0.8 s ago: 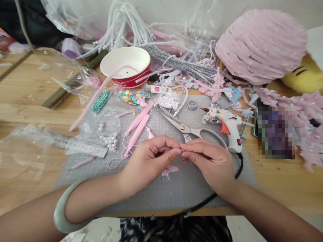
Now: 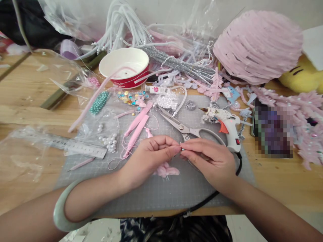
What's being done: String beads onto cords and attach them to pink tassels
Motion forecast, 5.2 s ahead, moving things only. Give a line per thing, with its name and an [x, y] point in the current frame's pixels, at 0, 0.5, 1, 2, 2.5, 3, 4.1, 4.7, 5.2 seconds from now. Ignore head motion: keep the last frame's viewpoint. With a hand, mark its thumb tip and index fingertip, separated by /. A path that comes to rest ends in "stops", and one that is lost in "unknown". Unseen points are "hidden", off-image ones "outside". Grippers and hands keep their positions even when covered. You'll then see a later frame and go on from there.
pink tassel with butterfly charm and cord: [167, 171] [167, 172] [168, 174] [160, 171] [158, 180] [158, 181] [159, 184] [159, 185] [156, 188]
small shiny teal bead: [182, 149] [184, 149] [183, 150] [181, 145] [182, 145] [182, 150] [182, 149] [185, 142] [189, 147]
left hand: [184, 148]/[180, 152] [182, 148]/[178, 154] [184, 151]/[180, 158] [184, 147]/[180, 151] [183, 148]/[181, 151] [183, 152]/[179, 154] [182, 150]/[179, 153] [181, 147]/[181, 147] [181, 149]/[170, 143]
right hand: [184, 152]/[177, 150] [183, 152]/[183, 149] [182, 152]/[181, 150] [180, 149]/[181, 145] [185, 148]/[177, 146] [186, 154]/[182, 154] [183, 153]/[184, 151] [186, 145]/[186, 142] [191, 149]/[192, 151]

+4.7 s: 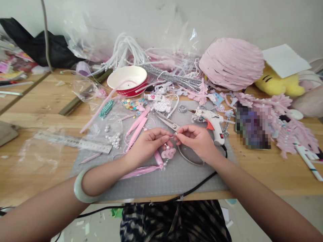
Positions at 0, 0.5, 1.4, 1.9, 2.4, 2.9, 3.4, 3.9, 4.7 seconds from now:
pink tassel with butterfly charm and cord: [155, 167] [153, 167] [151, 165] [148, 170] [160, 144] [161, 145] stops
small shiny teal bead: [176, 134] [177, 135] [181, 132] [179, 135] [176, 138] [176, 138] [175, 139] [175, 139] [175, 142]
left hand: [172, 137]/[173, 138] [172, 138]/[164, 135] [173, 138]/[172, 139] [174, 138]/[173, 143] [172, 140]/[169, 143] [173, 142]/[170, 144] [173, 142]/[170, 145] [173, 145]/[170, 147] [172, 146]/[170, 147]
right hand: [176, 136]/[177, 135] [178, 136]/[179, 138] [181, 132]/[179, 132] [178, 135]/[177, 136] [176, 142]/[177, 140] [175, 141]/[176, 140] [175, 142]/[176, 141] [175, 142]/[176, 141] [175, 147]/[176, 144]

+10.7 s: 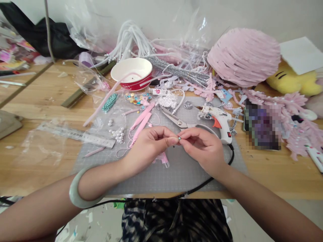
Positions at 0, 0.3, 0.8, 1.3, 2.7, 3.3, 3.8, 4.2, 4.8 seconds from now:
pink tassel with butterfly charm and cord: [160, 158] [161, 158] [161, 157] [161, 158] [160, 158] [161, 158] [162, 157] [162, 159] [166, 141]
right hand: [182, 142]/[180, 140] [181, 141]/[178, 139] [181, 142]/[176, 139] [181, 140]/[177, 137] [185, 138]/[180, 141] [185, 137]/[181, 140] [186, 136]/[182, 138] [184, 139]/[182, 140] [183, 140]/[181, 141]

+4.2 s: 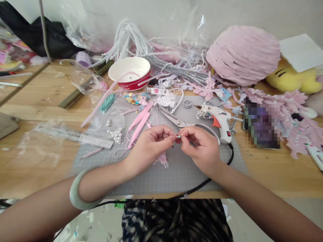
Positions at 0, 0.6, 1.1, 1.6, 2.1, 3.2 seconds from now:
pink tassel with butterfly charm and cord: [160, 159] [164, 142] [164, 143] [164, 142] [164, 142] [147, 157]
left hand: [178, 137]/[176, 141] [176, 138]/[176, 138] [177, 140]/[174, 142] [178, 140]/[175, 141] [177, 138]/[174, 141] [173, 125]/[175, 131]
right hand: [182, 139]/[180, 140] [181, 140]/[180, 141] [182, 141]/[180, 142] [182, 140]/[181, 140] [181, 140]/[178, 140] [189, 122]/[185, 125]

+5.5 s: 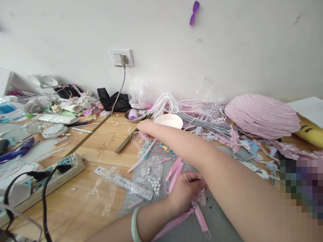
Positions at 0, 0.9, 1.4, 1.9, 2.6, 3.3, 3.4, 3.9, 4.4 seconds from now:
pink tassel with butterfly charm and cord: [188, 212] [185, 212] [187, 214] [190, 209] [222, 201] [244, 174] [245, 174] [253, 169] [237, 174]
left hand: [212, 182]/[211, 185] [204, 175]/[204, 171] [198, 168]/[197, 172] [207, 169]/[204, 169] [216, 140]/[218, 146] [270, 118]/[264, 121] [276, 119]/[266, 120] [260, 119]/[258, 122] [250, 112]/[247, 115]
right hand: [138, 134]/[137, 131] [139, 137]/[138, 133] [147, 128]/[146, 129] [229, 187]/[228, 185] [243, 203]/[244, 204] [259, 154]/[240, 140] [250, 158]/[241, 153] [264, 144]/[258, 148] [257, 154]/[245, 159]

